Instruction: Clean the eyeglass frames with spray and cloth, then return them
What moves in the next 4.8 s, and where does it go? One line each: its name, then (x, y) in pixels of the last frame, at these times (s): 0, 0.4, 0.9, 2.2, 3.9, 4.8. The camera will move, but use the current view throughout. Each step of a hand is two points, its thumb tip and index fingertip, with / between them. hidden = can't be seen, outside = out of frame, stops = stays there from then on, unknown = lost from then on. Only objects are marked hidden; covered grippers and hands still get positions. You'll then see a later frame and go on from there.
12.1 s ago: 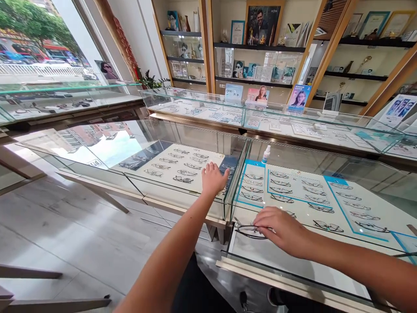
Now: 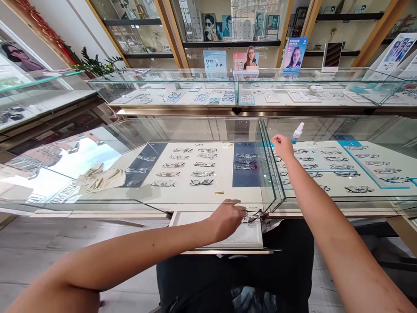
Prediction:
bunch of thin metal-rimmed eyeglasses: (253, 186) (260, 199) (254, 170) (245, 172) stops
right hand: (273, 141)/(272, 144) (274, 140)/(273, 143) (279, 129)/(281, 142) (279, 135)/(287, 148) (273, 138)/(283, 148) (274, 138)/(285, 149)

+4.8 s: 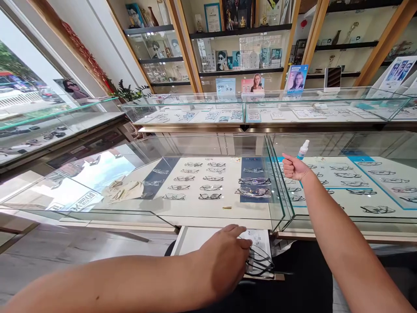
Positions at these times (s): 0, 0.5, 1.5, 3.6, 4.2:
dark wire-rimmed eyeglasses: (253, 170) hidden hidden (250, 181) (258, 250)

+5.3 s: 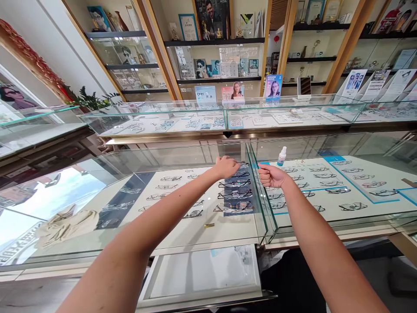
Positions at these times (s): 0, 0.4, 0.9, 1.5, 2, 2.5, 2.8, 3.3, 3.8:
bunch of black and clear eyeglasses: (194, 210) (194, 210) (194, 210) (193, 210) (194, 205) (196, 206) (195, 232) (179, 297) (196, 202)
left hand: (238, 163)/(238, 172) (238, 167)/(236, 170) (199, 284)/(199, 291) (189, 219)/(193, 211) (190, 214)/(195, 205) (189, 213)/(196, 206) (186, 235)/(192, 231) (161, 301)/(162, 308) (184, 206)/(190, 202)

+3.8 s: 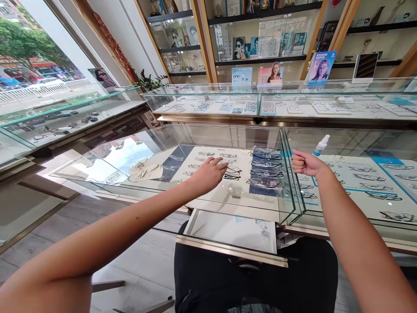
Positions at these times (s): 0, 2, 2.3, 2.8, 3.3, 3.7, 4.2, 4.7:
bunch of round thin-rimmed eyeglasses: (225, 165) (225, 165) (226, 165) (226, 170) (226, 177) (225, 236) (236, 157) (235, 157)

